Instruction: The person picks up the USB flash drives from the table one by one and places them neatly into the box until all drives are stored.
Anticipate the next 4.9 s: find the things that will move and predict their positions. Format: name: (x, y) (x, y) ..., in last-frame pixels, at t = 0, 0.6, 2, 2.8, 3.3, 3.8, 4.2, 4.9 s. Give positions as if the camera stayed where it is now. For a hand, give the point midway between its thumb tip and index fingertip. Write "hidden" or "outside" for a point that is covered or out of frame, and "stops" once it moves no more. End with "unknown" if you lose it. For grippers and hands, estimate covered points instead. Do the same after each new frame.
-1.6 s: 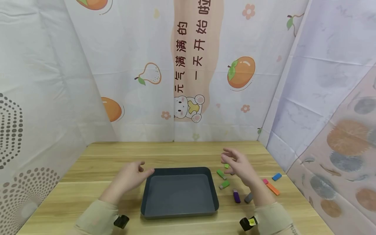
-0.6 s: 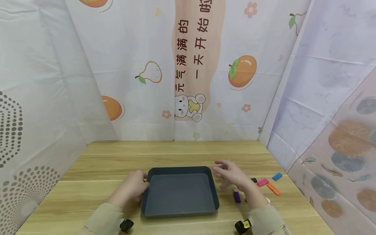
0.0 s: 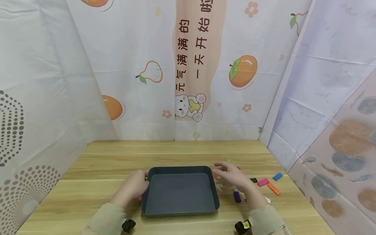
right hand: (213, 169) (214, 167) (225, 153) (237, 147) (237, 153) (234, 160) (235, 167) (236, 172)

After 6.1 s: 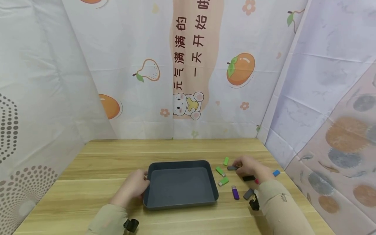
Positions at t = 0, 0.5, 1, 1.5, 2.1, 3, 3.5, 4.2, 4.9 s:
gray USB flash drive: (232, 168) (232, 168) (232, 168) (234, 167) (231, 155) (214, 146) (200, 147) (179, 154) (164, 163)
right hand: (235, 172) (235, 171) (235, 172) (237, 171) (235, 159) (216, 149) (202, 150) (182, 157) (166, 166)

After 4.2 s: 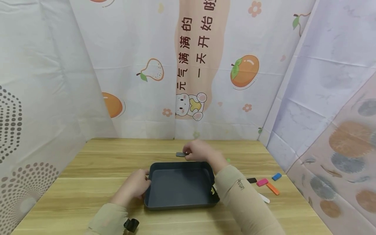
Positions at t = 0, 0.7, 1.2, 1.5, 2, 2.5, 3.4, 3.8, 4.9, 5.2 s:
gray USB flash drive: (182, 155) (166, 164) (160, 168) (159, 171) stops
right hand: (184, 158) (168, 166) (163, 171) (163, 173) (162, 175) (162, 175) (162, 175) (161, 171) (169, 153) (176, 150)

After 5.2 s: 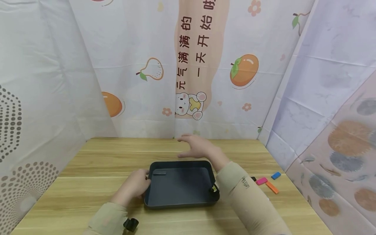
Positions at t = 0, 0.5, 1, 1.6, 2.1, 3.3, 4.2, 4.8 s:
right hand: (175, 150) (191, 145) (206, 143) (218, 146) (221, 153) (221, 167) (222, 177) (222, 177)

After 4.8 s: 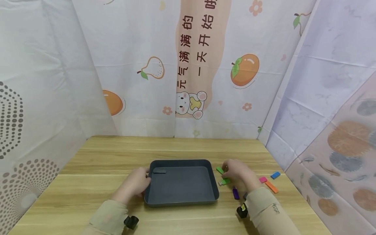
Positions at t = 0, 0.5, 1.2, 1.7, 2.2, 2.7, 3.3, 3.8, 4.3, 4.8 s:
green USB flash drive: (221, 171) (221, 170) (221, 171) (221, 171) (221, 169) (222, 160) (220, 151) (210, 146) (201, 145) (191, 147)
right hand: (222, 176) (223, 175) (224, 176) (224, 176) (225, 175) (225, 163) (223, 154) (212, 149) (202, 148) (193, 150)

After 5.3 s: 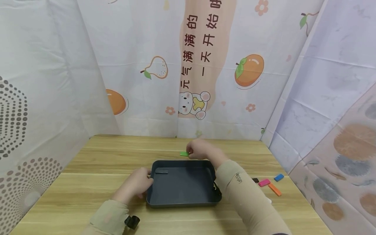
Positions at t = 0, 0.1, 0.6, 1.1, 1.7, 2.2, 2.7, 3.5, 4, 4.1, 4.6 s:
green USB flash drive: (185, 154) (183, 155) (177, 161) (175, 166) (174, 169) stops
right hand: (188, 157) (186, 158) (180, 163) (179, 168) (179, 172) (179, 173) (179, 174) (178, 170) (182, 158) (183, 157) (192, 149)

